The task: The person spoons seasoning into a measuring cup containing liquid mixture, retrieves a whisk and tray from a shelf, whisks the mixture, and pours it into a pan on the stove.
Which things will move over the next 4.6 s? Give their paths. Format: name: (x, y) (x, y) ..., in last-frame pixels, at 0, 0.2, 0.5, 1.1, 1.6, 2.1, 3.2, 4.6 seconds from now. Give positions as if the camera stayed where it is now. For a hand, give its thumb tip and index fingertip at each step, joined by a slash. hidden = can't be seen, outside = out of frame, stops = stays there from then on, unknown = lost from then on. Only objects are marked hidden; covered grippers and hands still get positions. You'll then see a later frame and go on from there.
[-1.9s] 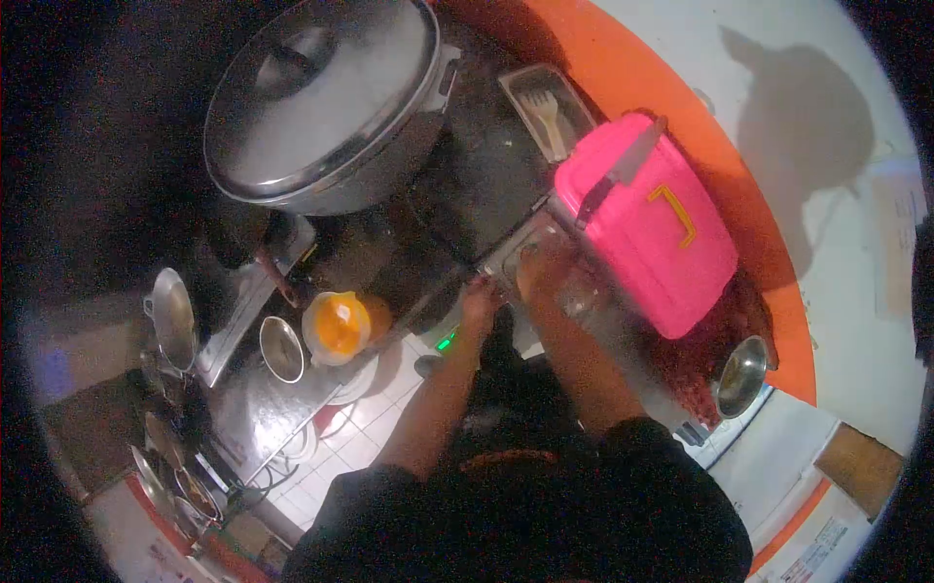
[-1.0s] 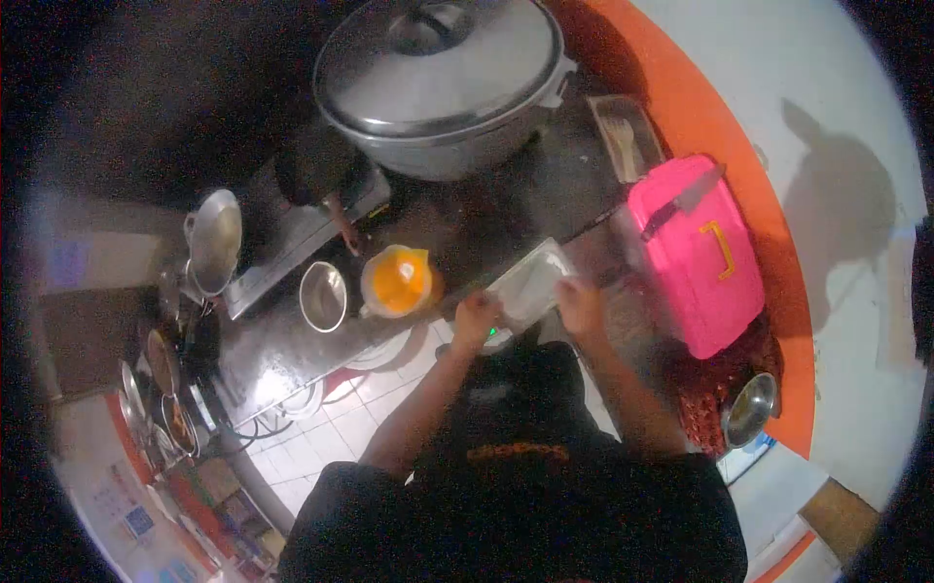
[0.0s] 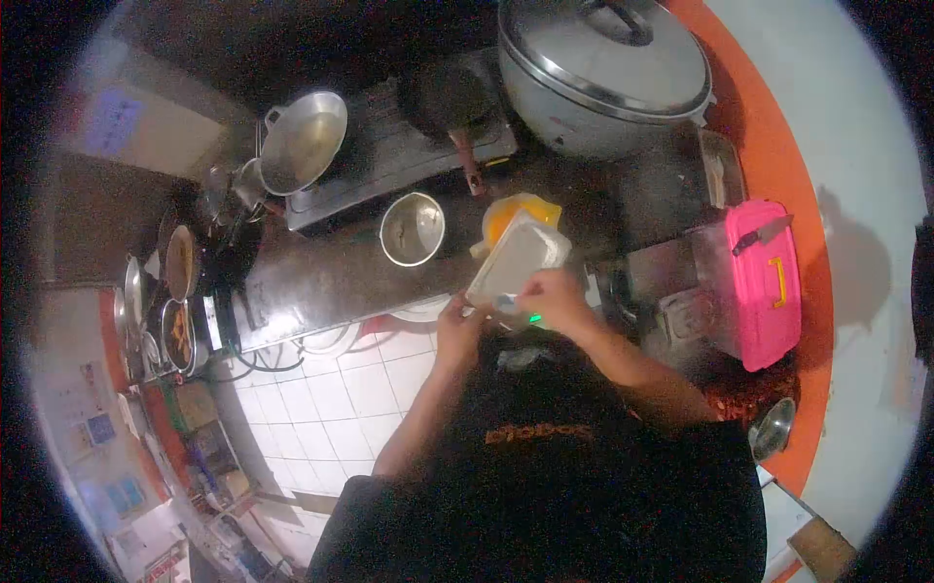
small steel container lid: (684, 315) (684, 315) (684, 315) (684, 315) (684, 315) (684, 315) (699, 304) (675, 272)
steel seasoning container: (517, 264) (495, 263) (446, 263) (475, 253) (468, 259) (463, 265) (677, 264) (675, 276)
small blue spoon: (508, 302) (506, 285) (522, 243) (477, 280) (482, 267) (531, 250) (691, 258) hidden
left hand: (488, 306)/(482, 289) (471, 306)/(466, 289) (426, 302)/(418, 292) (448, 302)/(440, 284) (443, 300)/(435, 284) (435, 307)/(425, 291) (643, 268)/(640, 266) (460, 389)/(458, 385)
right hand: (522, 302)/(526, 296) (526, 284)/(530, 283) (550, 245)/(553, 245) (473, 285)/(480, 279) (505, 266)/(511, 263) (555, 253)/(560, 249) (695, 286)/(702, 283) (634, 295)/(639, 284)

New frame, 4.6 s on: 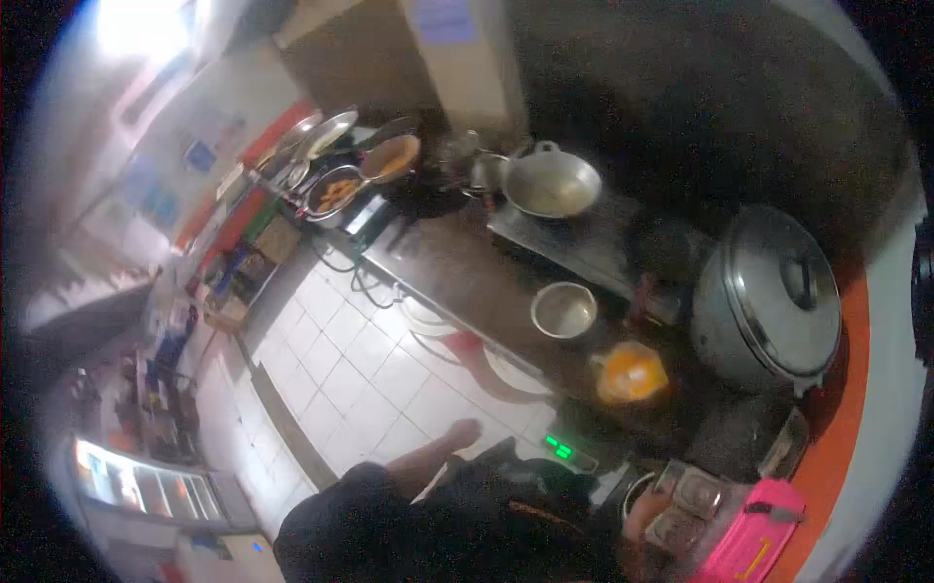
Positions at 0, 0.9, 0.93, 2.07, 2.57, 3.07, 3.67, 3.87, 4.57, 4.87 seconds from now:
rectangular steel tray: hidden hidden hidden (74, 435) (74, 435) (74, 435) (79, 447) (78, 450) (71, 440) (65, 411)
metal whisk: hidden hidden hidden hidden hidden hidden (112, 401) (112, 400) (103, 383) (104, 381)
left hand: (481, 435)/(481, 432) (296, 432)/(301, 434) (299, 438)/(303, 440) (208, 427)/(208, 426) (198, 434)/(200, 436) (100, 418)/(102, 420) (70, 445)/(71, 447) (68, 447)/(69, 449) unknown
right hand: (656, 486)/(667, 481) (373, 328)/(378, 329) (364, 327)/(368, 328) (228, 332)/(230, 332) (174, 357)/(175, 358) (137, 384)/(137, 385) (118, 399)/(119, 397) (115, 403)/(113, 397) (105, 388)/(104, 384) (106, 386)/(106, 384)

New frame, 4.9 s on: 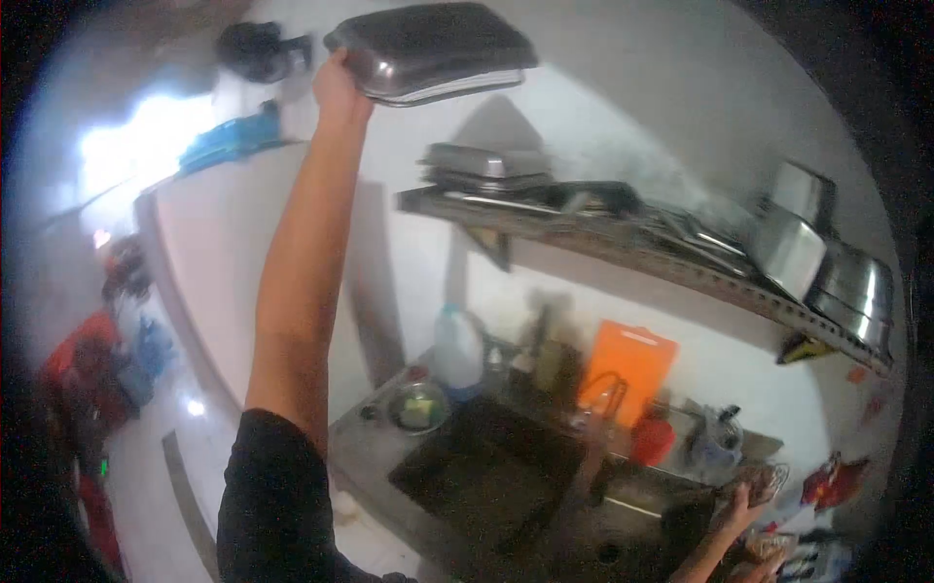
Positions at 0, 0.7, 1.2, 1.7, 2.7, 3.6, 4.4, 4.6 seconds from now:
rectangular steel tray: (433, 52) (95, 499) hidden hidden hidden hidden hidden hidden
metal whisk: (759, 488) (196, 499) (90, 459) hidden hidden hidden hidden hidden
left hand: (343, 49)/(355, 42) (95, 499)/(94, 502) unknown
right hand: (742, 485)/(763, 475) (196, 496)/(202, 484) (88, 451)/(91, 461) unknown

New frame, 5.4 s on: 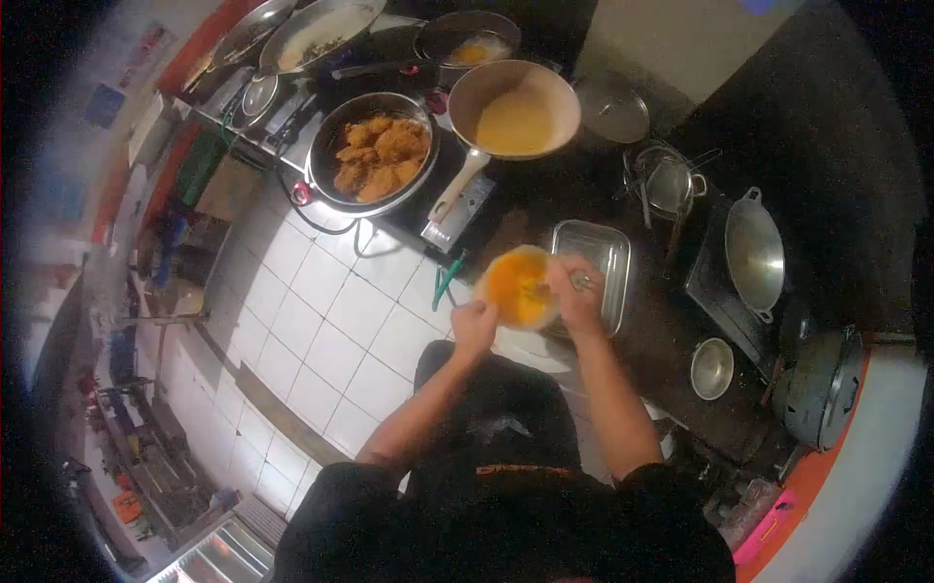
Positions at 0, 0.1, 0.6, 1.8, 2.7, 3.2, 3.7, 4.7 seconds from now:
plastic measuring cup of yellow mixture: (521, 287) (515, 275) (539, 277) (547, 275) (548, 283) (549, 279) stops
metal whisk: (562, 284) (549, 270) (556, 245) (571, 245) (570, 251) (579, 251) (600, 261) (587, 246)
left hand: (490, 304)/(487, 315) (487, 291)/(483, 301) (523, 302)/(529, 304) (534, 305)/(537, 316) (561, 319)/(565, 325) (570, 316)/(574, 322) (577, 314)/(582, 313) (579, 298)/(582, 296)
right hand: (555, 263)/(558, 278) (538, 247)/(543, 263) (545, 227)/(549, 243) (587, 214)/(588, 223) (580, 231)/(584, 238) (574, 225)/(579, 232) (606, 233)/(613, 239) (600, 216)/(606, 222)

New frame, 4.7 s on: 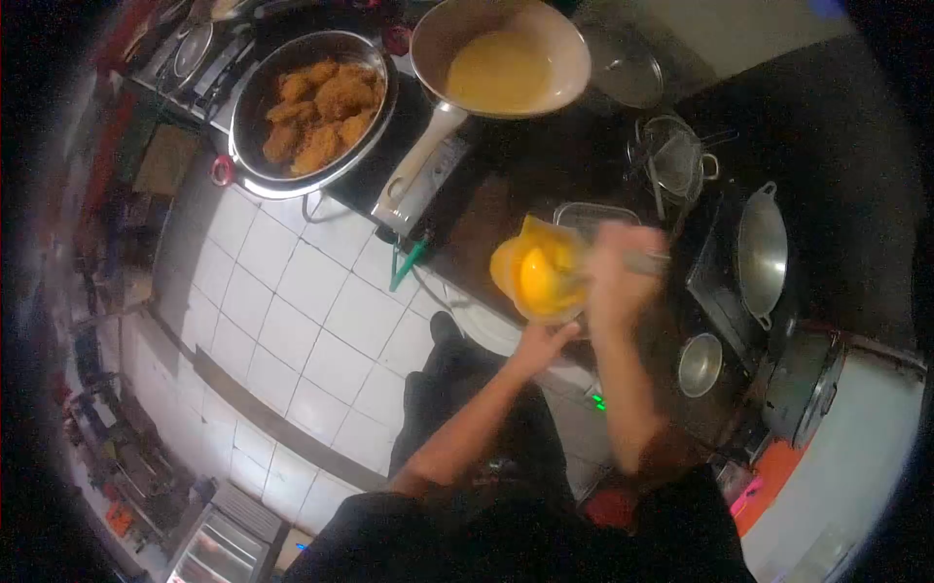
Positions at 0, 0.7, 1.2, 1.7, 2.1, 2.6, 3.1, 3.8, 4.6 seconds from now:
plastic measuring cup of yellow mixture: (541, 271) (536, 275) (539, 279) (563, 288) (541, 270) (543, 273) (532, 263) (537, 267) (534, 274)
metal whisk: (607, 267) (596, 262) (614, 276) (628, 270) (648, 302) (615, 278) (569, 267) (604, 265) (586, 270)
left hand: (575, 309)/(578, 303) (577, 314)/(580, 302) (570, 344)/(571, 332) (570, 332)/(574, 319) (564, 334)/(566, 326) (578, 322)/(576, 303) (540, 322)/(538, 323) (537, 323)/(537, 320) (536, 332)/(536, 327)
right hand: (631, 227)/(637, 235) (584, 232)/(596, 241) (603, 264)/(603, 263) (638, 255)/(627, 256) (657, 263)/(656, 274) (646, 242)/(651, 262) (595, 237)/(602, 251) (552, 243)/(569, 256) (563, 251)/(578, 260)

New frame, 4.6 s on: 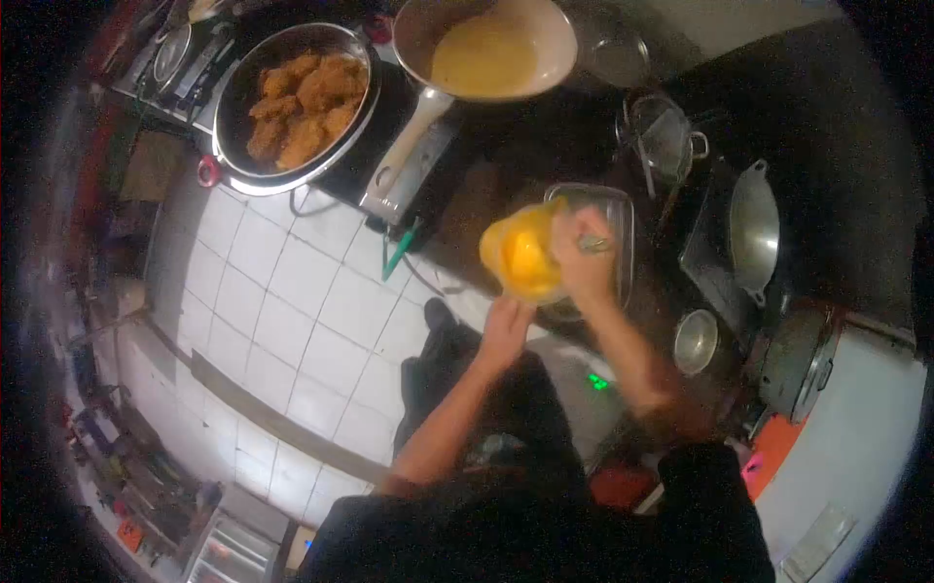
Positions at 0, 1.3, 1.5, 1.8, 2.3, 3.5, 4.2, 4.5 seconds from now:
plastic measuring cup of yellow mixture: (527, 255) (531, 254) (532, 254) (535, 254) (545, 255) stops
metal whisk: (579, 248) (592, 257) (598, 245) (590, 253) (623, 270) (595, 274) (615, 290) (626, 278)
left hand: (531, 312)/(532, 308) (538, 309)/(536, 310) (537, 309)/(538, 303) (554, 314)/(558, 308) (575, 314)/(576, 312) (598, 305)/(591, 285) stops
right hand: (556, 230)/(571, 239) (579, 239)/(586, 239) (585, 219)/(598, 221) (598, 226)/(606, 245) (617, 231)/(624, 243) (593, 255)/(596, 265) (626, 270)/(629, 270) (627, 251)/(629, 253)

